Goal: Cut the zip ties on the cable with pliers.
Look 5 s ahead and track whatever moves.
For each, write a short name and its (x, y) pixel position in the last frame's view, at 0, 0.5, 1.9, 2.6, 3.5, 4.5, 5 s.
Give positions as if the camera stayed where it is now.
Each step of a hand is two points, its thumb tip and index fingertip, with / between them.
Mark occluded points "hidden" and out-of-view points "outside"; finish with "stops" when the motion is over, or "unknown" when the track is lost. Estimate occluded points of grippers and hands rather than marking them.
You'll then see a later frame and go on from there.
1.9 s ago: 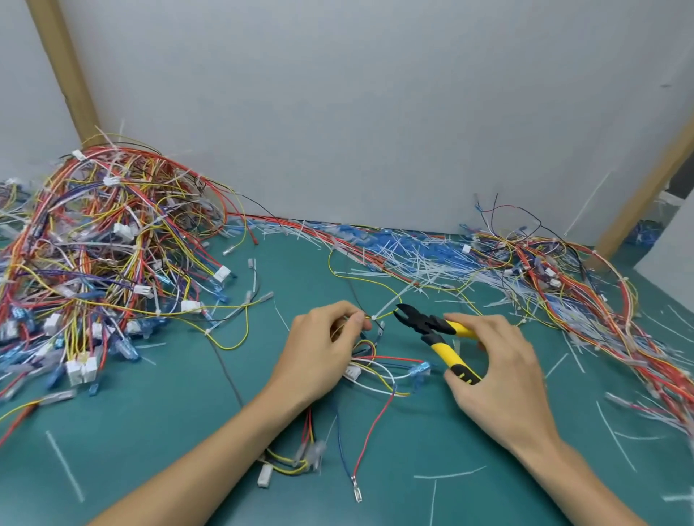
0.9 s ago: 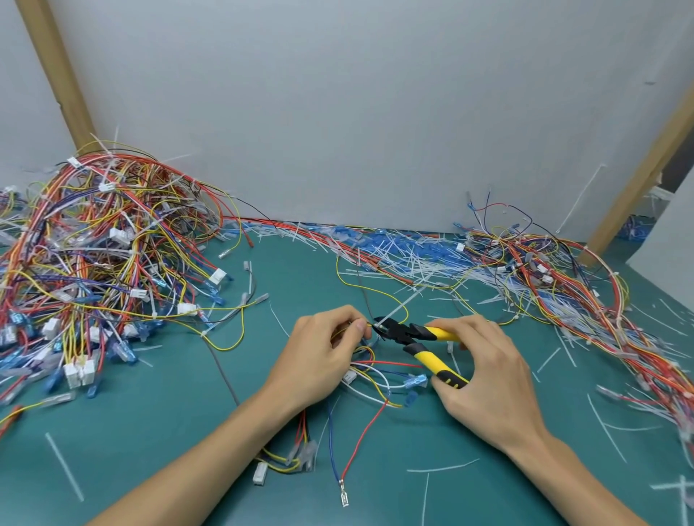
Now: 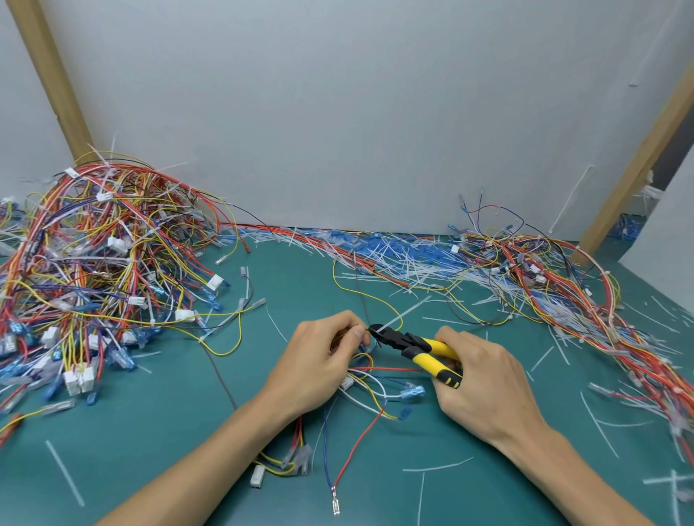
yellow and black pliers: (418, 348) (419, 350) (446, 339) (537, 392) stops
zip-tied multicolored cable bundle: (306, 395) (306, 396) (242, 383) (275, 393) (368, 416) (352, 433) (339, 430)
left hand: (358, 325)/(365, 346) (361, 326)/(366, 348) (268, 295)/(287, 268) (296, 349)/(305, 327) (345, 366)/(364, 326) (344, 382)/(344, 383) (334, 373)/(334, 370)
right hand: (435, 372)/(446, 365) (435, 373)/(460, 371) (428, 347)/(447, 326) (372, 402)/(350, 408) (411, 351)/(398, 355) (414, 371)/(394, 338) (413, 385)/(390, 329)

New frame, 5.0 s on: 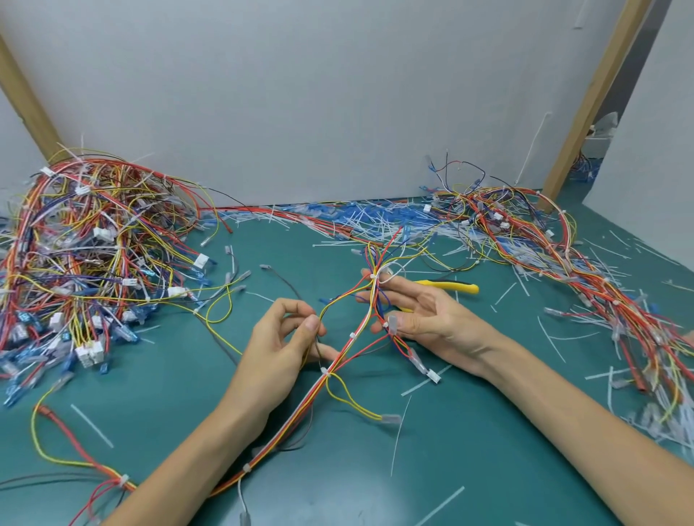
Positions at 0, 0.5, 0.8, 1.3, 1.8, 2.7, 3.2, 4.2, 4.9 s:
zip-tied multicolored cable bundle: (327, 371) (344, 364) (348, 354) (346, 355) (342, 346) (338, 342) (359, 358) (367, 342) (370, 310)
left hand: (315, 320)/(316, 319) (338, 332)/(362, 322) (345, 341)/(364, 322) (343, 343)/(357, 330) (340, 335)/(351, 314) (334, 332)/(337, 295) (357, 338)/(344, 317) (337, 349)/(340, 355) (299, 283)/(364, 301)
right hand: (385, 323)/(363, 280) (386, 312)/(374, 265) (390, 308)/(380, 262) (389, 305)/(378, 261) (381, 298)/(372, 278) (368, 299)/(353, 293) (362, 311)/(356, 299) (403, 279)/(391, 260) (418, 262)/(411, 244)

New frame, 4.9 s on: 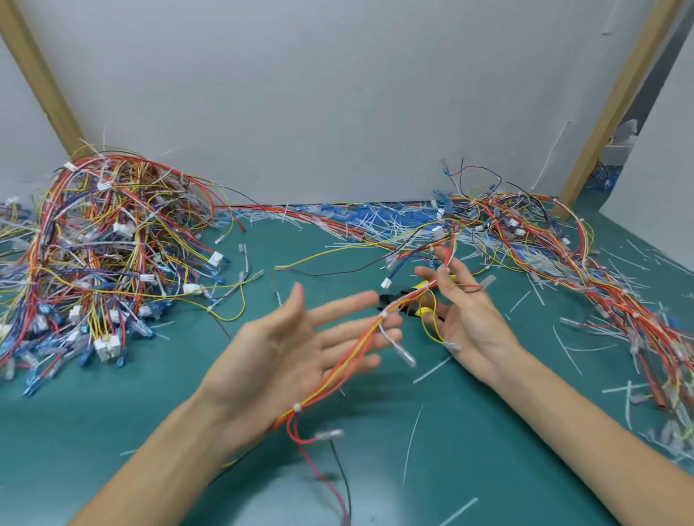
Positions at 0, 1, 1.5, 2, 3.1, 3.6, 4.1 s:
zip-tied multicolored cable bundle: (384, 314) (357, 288) (357, 290) (368, 328) (412, 227) (302, 197) (308, 206)
left hand: (317, 285)/(380, 305) (274, 274)/(335, 276) (284, 276)/(338, 273) (353, 335)/(366, 325) (350, 329)/(380, 335) (333, 330)/(356, 331) (355, 337)/(381, 347)
right hand: (433, 268)/(427, 249) (415, 287)/(416, 259) (414, 290)/(412, 261) (425, 273)/(409, 261) (469, 124)/(453, 110) (411, 160)/(402, 142) (414, 152)/(406, 130)

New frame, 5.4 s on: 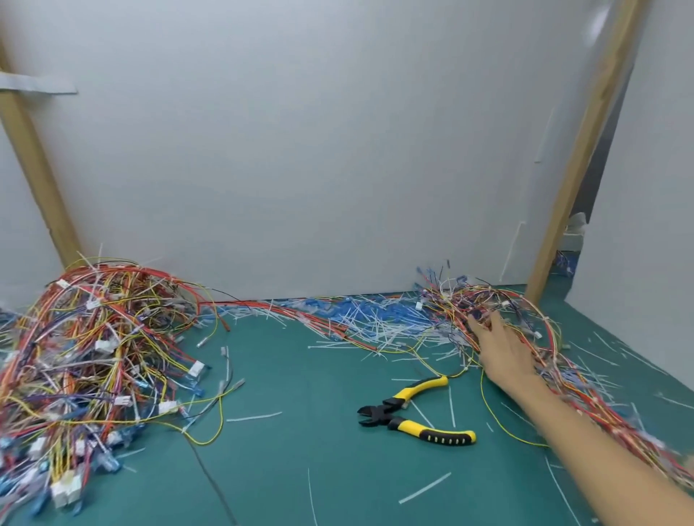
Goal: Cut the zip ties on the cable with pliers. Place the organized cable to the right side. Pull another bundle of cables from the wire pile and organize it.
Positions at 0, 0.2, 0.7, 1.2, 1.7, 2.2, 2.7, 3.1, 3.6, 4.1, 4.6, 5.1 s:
zip-tied multicolored cable bundle: (537, 363) (543, 366) (485, 376) hidden hidden hidden hidden hidden hidden hidden hidden hidden
zip-tied multicolored cable bundle: hidden hidden hidden hidden hidden hidden hidden hidden hidden hidden (209, 372) (220, 300)
large tangled pile of wires: (95, 369) (95, 369) (95, 369) (95, 369) (95, 369) (95, 369) (95, 369) (102, 375) (124, 378) (138, 396) (129, 396) (107, 372)
left hand: outside outside/(389, 518) (249, 430)/(265, 417) (120, 380)/(116, 374) (130, 363)/(118, 366) (58, 292)/(57, 270) (92, 296)/(100, 283) (138, 362)/(104, 368) (159, 297)/(135, 314) (223, 407)/(216, 363) (288, 476)/(294, 449) (185, 415)/(183, 398)
right hand: (495, 345)/(473, 307) (483, 337)/(473, 307) (282, 458)/(268, 418) (285, 455)/(274, 439) (282, 456)/(269, 432) (281, 456)/(267, 429) (281, 459)/(267, 428) (283, 459)/(269, 429) (281, 463)/(268, 432) (322, 421)/(324, 433) (200, 374)/(221, 391) (238, 307)/(237, 324)

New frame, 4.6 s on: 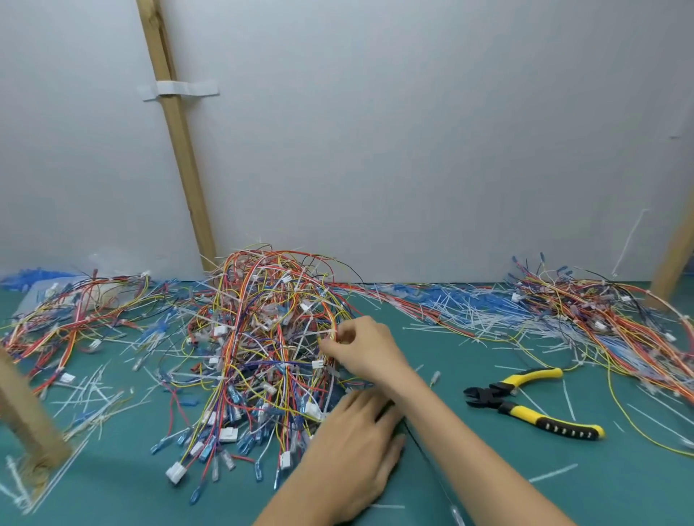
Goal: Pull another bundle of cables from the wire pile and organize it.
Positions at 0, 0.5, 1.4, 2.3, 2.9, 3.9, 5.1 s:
zip-tied multicolored cable bundle: (327, 336) (341, 271) (373, 334) (387, 318) (421, 287) (366, 286) (499, 240)
large tangled pile of wires: (266, 349) (249, 326) (263, 334) (240, 334) (244, 338) (230, 339) (235, 347)
left hand: (405, 439)/(405, 417) (306, 373)/(299, 360) (265, 413)/(258, 418) (335, 333)/(279, 273) (275, 292)/(245, 300) (286, 317)/(290, 317) (379, 357)/(369, 339)
right hand: (321, 337)/(338, 355) (357, 278)/(355, 293) (403, 361)/(406, 375) (445, 338)/(448, 345) (480, 289)/(471, 315) (394, 286)/(387, 309) (518, 241)/(500, 256)

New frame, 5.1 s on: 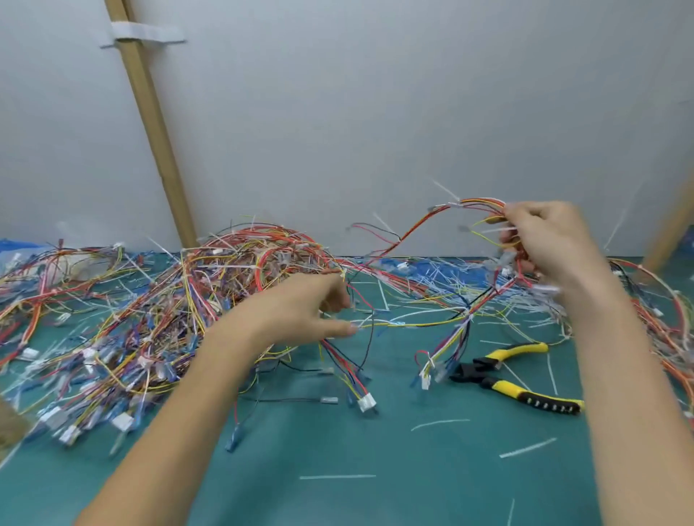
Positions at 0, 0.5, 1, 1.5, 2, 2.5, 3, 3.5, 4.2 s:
zip-tied multicolored cable bundle: (488, 208) (474, 322) (459, 379) (539, 333) (646, 317) (521, 290) (434, 301) (411, 306) (402, 306)
left hand: (356, 331)/(348, 312) (356, 303)/(351, 305) (349, 298)/(349, 302) (250, 309)/(251, 320) (251, 309)/(252, 313) (454, 336)/(451, 251) (390, 248)/(404, 263) (370, 245)/(379, 260) (361, 247)/(368, 267)
right hand: (508, 209)/(489, 225) (433, 228)/(429, 213) (382, 358)/(381, 347) (483, 321)/(489, 333) (616, 208)/(612, 225) (550, 154)/(544, 157) (465, 213)/(454, 225) (406, 283)/(412, 290) (395, 270)/(420, 267)

